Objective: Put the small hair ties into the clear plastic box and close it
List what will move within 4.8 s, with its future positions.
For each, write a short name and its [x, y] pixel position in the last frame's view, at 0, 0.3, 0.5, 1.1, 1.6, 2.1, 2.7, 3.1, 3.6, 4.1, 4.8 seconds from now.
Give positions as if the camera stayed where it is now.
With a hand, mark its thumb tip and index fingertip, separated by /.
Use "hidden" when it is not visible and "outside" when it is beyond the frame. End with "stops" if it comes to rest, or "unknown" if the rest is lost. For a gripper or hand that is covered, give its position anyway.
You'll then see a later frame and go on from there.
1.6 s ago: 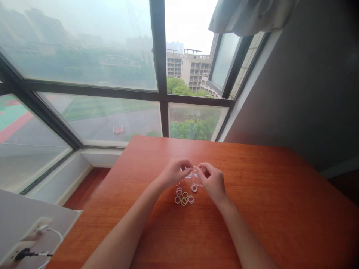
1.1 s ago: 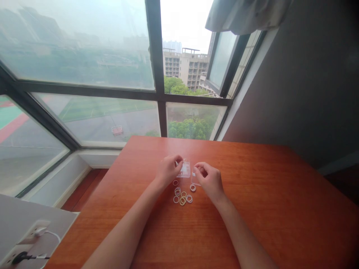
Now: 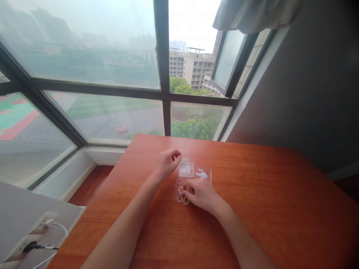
pale pastel hair tie: [181, 193] [181, 194] [181, 194] [182, 192] [194, 168] [197, 168] [187, 161] hidden hidden hidden hidden
left hand: [180, 157]/[181, 158] [180, 157]/[181, 159] [180, 157]/[181, 159] [180, 158]/[181, 158] [192, 166]/[194, 166] [198, 169]/[196, 172] [187, 162]/[188, 163] [184, 160]/[185, 160] stops
right hand: [184, 192]/[183, 192] [187, 192]/[184, 194] [185, 192]/[183, 193] [185, 193]/[182, 196] [197, 170]/[196, 173] [198, 168]/[198, 170] [198, 167]/[197, 169] [200, 167]/[197, 169] [193, 192]/[189, 195] [191, 199]/[188, 202] [189, 201]/[187, 203]

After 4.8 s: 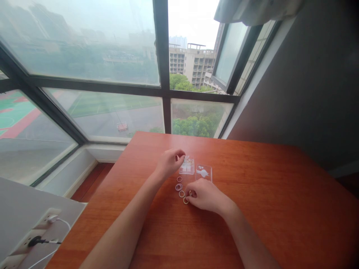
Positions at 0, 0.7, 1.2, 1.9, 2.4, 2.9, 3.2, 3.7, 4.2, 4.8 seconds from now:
yellow hair tie: [186, 200] [199, 166] [198, 164] [187, 159] hidden hidden hidden hidden hidden hidden
yellow hair tie: [187, 195] [187, 195] [187, 195] [187, 195] [187, 195] [187, 195] [187, 195] [187, 195] [187, 195] [197, 165]
left hand: [183, 157]/[185, 158] [184, 158]/[186, 159] [196, 164]/[197, 164] [186, 159]/[187, 159] [184, 158]/[185, 159] [188, 165]/[188, 163] [191, 167]/[188, 171] [187, 163]/[188, 164] [181, 157]/[182, 158] [195, 165]/[196, 166]
right hand: [189, 198]/[187, 200] [199, 166]/[200, 168] [200, 165]/[201, 166] [199, 166]/[200, 168] [198, 168]/[198, 169] [197, 169]/[198, 170] [198, 169]/[198, 170] [196, 173]/[194, 174] [191, 192]/[188, 196] [200, 166]/[200, 167]

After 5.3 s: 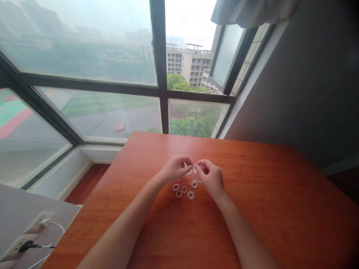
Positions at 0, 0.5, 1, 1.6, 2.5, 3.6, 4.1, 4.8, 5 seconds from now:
yellow hair tie: [194, 165] [185, 159] hidden hidden hidden hidden hidden hidden hidden
pale yellow hair tie: [184, 189] [184, 189] [184, 189] [185, 191] [194, 166] [192, 165] [185, 159] hidden hidden
left hand: [193, 167]/[193, 170] [184, 159]/[184, 159] [181, 157]/[182, 158] [179, 155]/[180, 156] [192, 165]/[193, 166] [190, 165]/[190, 167] [184, 158]/[185, 158] [178, 154]/[178, 155] [177, 154]/[178, 154]
right hand: [197, 166]/[197, 168] [196, 167]/[195, 169] [194, 170]/[193, 171] [189, 188]/[188, 191] [197, 168]/[197, 169] [198, 168]/[197, 170] [197, 170]/[195, 170] [196, 172]/[195, 173] [195, 173]/[193, 173]

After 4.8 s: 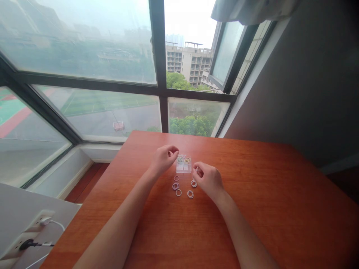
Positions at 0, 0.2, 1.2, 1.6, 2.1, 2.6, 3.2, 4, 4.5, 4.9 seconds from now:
light pink hair tie: [175, 186] [175, 186] [183, 187] [184, 187] [184, 186] [185, 190] stops
pink hair tie: [177, 185] [177, 185] [184, 186] [185, 184] [185, 184] [186, 181] stops
right hand: [196, 171]/[194, 171] [195, 172]/[193, 171] [187, 190]/[184, 190] [187, 185]/[186, 186] [188, 184]/[186, 186] [188, 183]/[187, 185] [195, 181]/[193, 182] [199, 178]/[194, 179] [198, 175]/[194, 175] [197, 185]/[194, 186]

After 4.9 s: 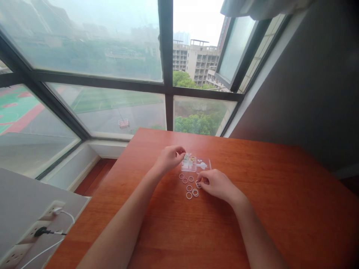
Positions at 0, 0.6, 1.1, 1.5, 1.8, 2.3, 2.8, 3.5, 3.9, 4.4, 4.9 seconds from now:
white hair tie: [198, 183] [199, 165] [198, 165] [198, 164] [196, 163] [185, 158] hidden hidden hidden hidden hidden
white hair tie: [199, 185] [199, 185] [199, 185] [199, 185] [199, 185] [199, 185] [197, 183] [197, 168] [200, 165] [197, 166] [187, 159]
left hand: [184, 154]/[185, 155] [185, 155]/[187, 156] [198, 165]/[198, 167] [195, 166]/[197, 168] [193, 166]/[196, 168] [182, 159]/[185, 159] [182, 159]/[185, 159] [190, 163]/[192, 164] [197, 168]/[198, 169] [193, 168]/[195, 170] [184, 161]/[185, 163]
right hand: [201, 183]/[199, 184] [200, 169]/[199, 169] [200, 166]/[199, 167] [200, 167]/[199, 167] [200, 167]/[198, 167] [201, 175]/[197, 177] [199, 182]/[199, 184] [200, 172]/[200, 173] [201, 169]/[201, 170] stops

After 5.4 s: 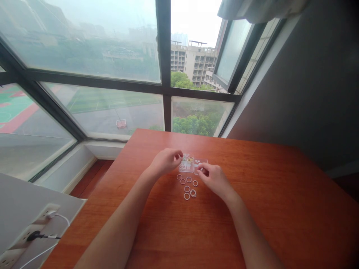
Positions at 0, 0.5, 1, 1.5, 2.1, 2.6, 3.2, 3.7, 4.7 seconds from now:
white hair tie: [195, 183] [195, 182] [195, 180] [197, 166] [195, 166] [184, 160] hidden hidden hidden
left hand: [180, 160]/[182, 159] [181, 160]/[184, 160] [182, 161]/[184, 161] [195, 167]/[196, 168] [193, 168]/[194, 170] [181, 159]/[183, 161] stops
right hand: [199, 171]/[197, 173] [198, 180]/[196, 181] [198, 179]/[196, 180] [199, 169]/[199, 169] [198, 169]/[197, 169] [198, 170]/[197, 170] [198, 170]/[197, 170] [196, 175]/[194, 176] [195, 192]/[193, 195]

